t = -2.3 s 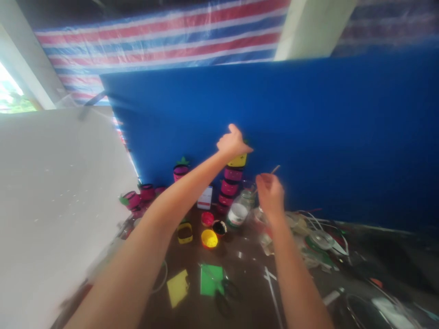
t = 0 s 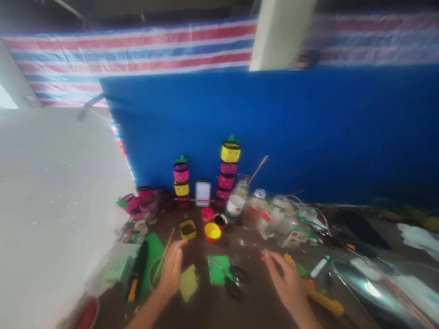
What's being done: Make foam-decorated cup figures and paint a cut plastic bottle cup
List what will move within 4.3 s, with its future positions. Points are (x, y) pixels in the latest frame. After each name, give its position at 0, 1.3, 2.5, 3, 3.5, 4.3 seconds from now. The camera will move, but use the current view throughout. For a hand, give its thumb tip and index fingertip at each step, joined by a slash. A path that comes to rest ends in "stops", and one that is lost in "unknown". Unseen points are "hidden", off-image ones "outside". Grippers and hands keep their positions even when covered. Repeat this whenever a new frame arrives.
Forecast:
yellow foam cup figure with green leaves: (187, 229) (187, 230) (180, 158) (179, 159) (181, 159) (279, 310)
left hand: (181, 250)/(188, 243) (188, 237)/(178, 213) (182, 160)/(177, 134) (179, 163)/(176, 137) (180, 165)/(177, 139) (161, 196)/(160, 192)
right hand: (266, 253)/(261, 251) (236, 245)/(236, 241) (241, 255)/(241, 252) (238, 254)/(237, 251) (217, 223)/(216, 220) (202, 175)/(198, 180)

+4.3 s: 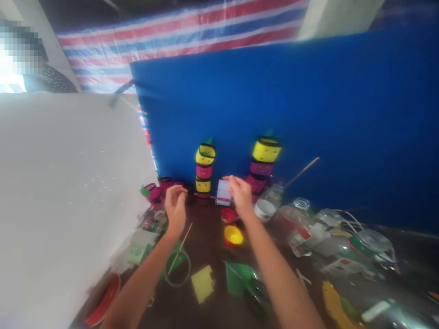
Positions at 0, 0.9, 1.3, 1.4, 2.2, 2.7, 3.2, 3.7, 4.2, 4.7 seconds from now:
yellow foam cup figure with green leaves: (205, 154) (205, 154) (205, 154) (205, 154) (285, 294) (200, 210) (166, 205) (153, 216) (156, 222) (159, 227)
pink foam cup figure with green leaves: (204, 171) (202, 231) (202, 240) (197, 236) (197, 236) (197, 236) (189, 230) (194, 217) (207, 166) (199, 167)
left hand: (182, 193)/(182, 189) (202, 225)/(202, 211) (204, 239)/(206, 225) (212, 251)/(216, 239) (284, 301)/(261, 255) (186, 209)/(197, 207) (152, 210)/(163, 206) (146, 224)/(149, 219) unknown
right hand: (230, 175)/(223, 179) (267, 208)/(261, 209) (287, 247)/(279, 246) (319, 273)/(303, 261) outside outside (205, 237)/(190, 223) (201, 225)/(198, 206) (197, 169)/(216, 161) (197, 174)/(209, 166)

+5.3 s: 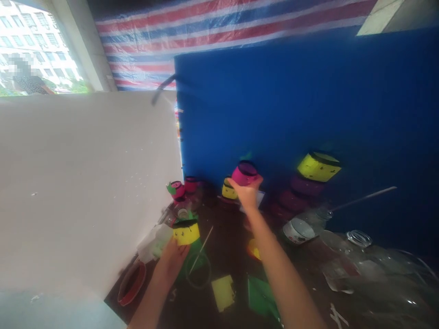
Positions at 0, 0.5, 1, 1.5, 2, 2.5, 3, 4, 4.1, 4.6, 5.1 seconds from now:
yellow foam cup figure with green leaves: (186, 232) (187, 233) (190, 233) (222, 179) (243, 160) (241, 162) stops
pink foam cup figure with green leaves: (245, 174) (242, 176) (236, 173) (237, 178) stops
left hand: (178, 237)/(178, 227) (179, 236)/(179, 227) (181, 235)/(181, 225) (217, 186)/(209, 174) (240, 167)/(232, 152) (238, 169)/(232, 155) (240, 171)/(235, 157) (223, 205)/(238, 210) (229, 221)/(245, 228) (221, 241)/(227, 245) (190, 251)/(190, 243)
right hand: (229, 179)/(252, 171) (231, 179)/(245, 175) (227, 178)/(240, 173) (255, 176)/(257, 170) (262, 166)/(250, 164) (258, 168)/(249, 166) (260, 169)/(252, 167) (321, 227)/(303, 226) (343, 276)/(335, 272) unknown

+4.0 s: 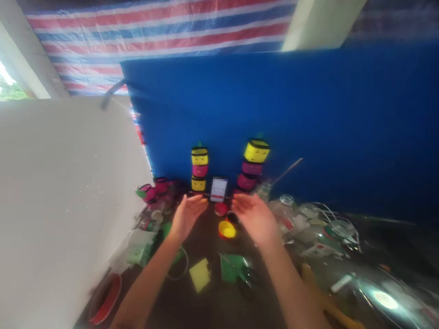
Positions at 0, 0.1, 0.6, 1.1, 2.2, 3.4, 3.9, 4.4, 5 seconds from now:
white tissue: (125, 249) (125, 249) (125, 249) (125, 249) (130, 232) hidden (145, 224) stops
yellow hot glue gun: (317, 294) (317, 294) (317, 294) (317, 294) (317, 294) (317, 294) (326, 318) (353, 323) (353, 314)
left hand: (186, 194)/(200, 196) (193, 208)/(207, 210) (192, 229)/(199, 231) (163, 244)/(164, 239) (132, 227)/(132, 227) unknown
right hand: (253, 194)/(244, 196) (267, 224)/(264, 223) unknown

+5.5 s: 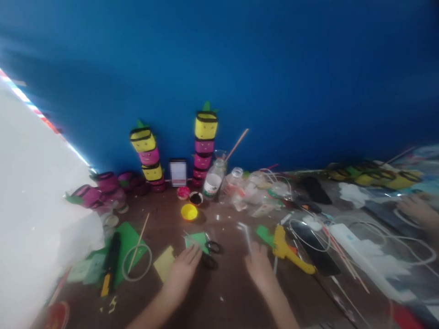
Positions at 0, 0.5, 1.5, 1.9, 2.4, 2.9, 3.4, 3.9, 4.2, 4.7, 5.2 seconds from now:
translucent glue sticks: (247, 239) (281, 215) stops
black-handled scissors: (206, 249) (206, 253) (238, 249) (239, 251) (242, 250) (243, 253) (242, 252) (242, 252) (241, 253) (243, 254) (244, 256)
cap of yellow paint: (189, 212) (189, 212) (189, 212) (189, 212) (171, 201) (165, 197) stops
clear plastic bottle with green and white label: (213, 183) (213, 183) (213, 183) (213, 183) (213, 183) (213, 183) (213, 183) (213, 183) (213, 183) (214, 184) (201, 201)
left hand: (187, 263)/(203, 251) (185, 271)/(203, 256) (186, 264)/(192, 254) (195, 224)/(182, 201) (176, 210)/(170, 192) (186, 199)/(185, 180) (174, 205)/(177, 184) (187, 204)/(193, 181) (196, 199)/(195, 179) (223, 168)/(214, 157) (191, 168)/(178, 162)
right hand: (250, 255)/(246, 248) (292, 212)/(290, 209) (240, 255)/(241, 248) (241, 258)/(242, 250) (243, 257)/(243, 249) (251, 265)/(251, 256) (250, 262)/(250, 253) (253, 266)/(251, 257) (249, 264)/(248, 254) (250, 270)/(248, 261) (244, 263)/(245, 260)

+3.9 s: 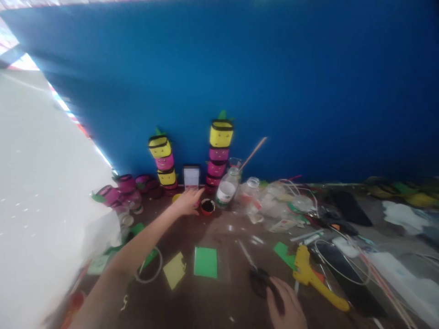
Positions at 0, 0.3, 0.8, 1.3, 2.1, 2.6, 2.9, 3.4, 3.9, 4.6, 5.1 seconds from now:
black-handled scissors: (257, 271) (256, 271) (257, 274) (259, 275) (254, 267) (221, 253) (221, 251) (218, 244) (223, 249) (231, 246) (223, 270)
clear plastic bottle with green and white label: (226, 190) (226, 190) (228, 192) (213, 209) (187, 226) (183, 225) (178, 223) (177, 222) (184, 229) (182, 230) (181, 226)
left hand: (199, 211)/(206, 188) (209, 207)/(208, 186) (238, 177)/(228, 165) (205, 176)/(192, 169) (165, 207)/(164, 194) (167, 201)/(167, 192) (168, 198)/(169, 189) (169, 197)/(167, 185) (175, 200)/(171, 186) (175, 202)/(170, 186) (168, 197)/(163, 184)
right hand: (269, 289)/(267, 278) (265, 285)/(264, 274) (266, 293)/(264, 282) (258, 284)/(260, 280) (253, 273)/(255, 265) (226, 265)/(226, 269) unknown

